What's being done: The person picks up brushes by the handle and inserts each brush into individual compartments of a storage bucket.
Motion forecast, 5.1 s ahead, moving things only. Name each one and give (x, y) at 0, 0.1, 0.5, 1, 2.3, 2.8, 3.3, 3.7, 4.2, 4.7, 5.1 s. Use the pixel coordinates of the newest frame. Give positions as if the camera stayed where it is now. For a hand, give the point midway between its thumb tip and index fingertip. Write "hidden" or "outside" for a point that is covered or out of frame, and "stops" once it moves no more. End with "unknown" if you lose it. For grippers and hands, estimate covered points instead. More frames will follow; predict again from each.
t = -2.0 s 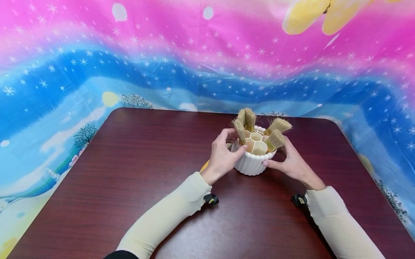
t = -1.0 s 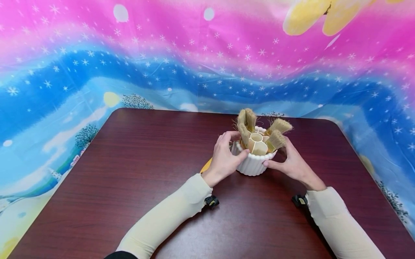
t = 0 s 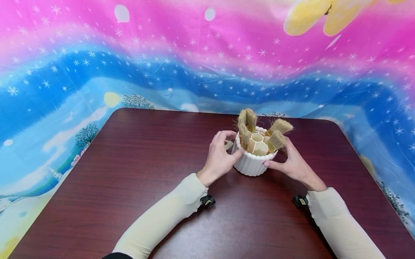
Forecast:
paintbrush with yellow handle: (228, 145) (228, 145) (228, 145) (228, 145) (228, 145) (228, 145) (217, 155) (217, 155) (216, 154) stops
left hand: (241, 142) (240, 141) (236, 138) (233, 138) (226, 147) (224, 150) (222, 150) (221, 151) (220, 153) stops

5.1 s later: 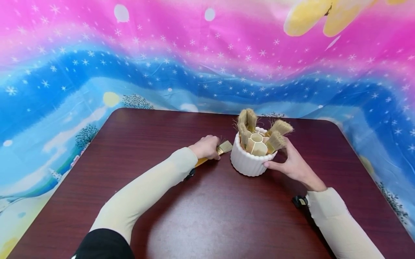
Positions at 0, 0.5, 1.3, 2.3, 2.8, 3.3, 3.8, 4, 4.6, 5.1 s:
paintbrush with yellow handle: (215, 153) (215, 153) (212, 148) (212, 141) (214, 139) (215, 137) (215, 135) (216, 135) (219, 134) (224, 133)
left hand: (220, 155) (220, 155) (216, 150) (216, 141) (219, 136) (220, 133) (219, 130) (220, 131) (222, 130) (226, 129)

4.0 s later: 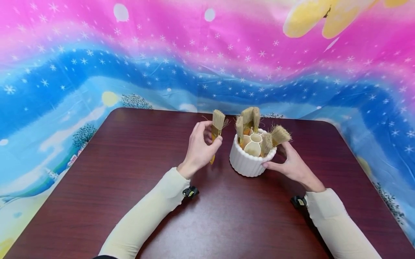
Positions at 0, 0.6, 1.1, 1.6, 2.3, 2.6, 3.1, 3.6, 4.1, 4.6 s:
paintbrush with yellow handle: (215, 135) (219, 134) (223, 133) (229, 130) (237, 133) (239, 137) (242, 140) (245, 141) (247, 142) (248, 144)
left hand: (219, 131) (222, 130) (226, 130) (232, 126) (239, 130) (241, 134) (243, 137) (246, 139) (249, 142) (250, 144)

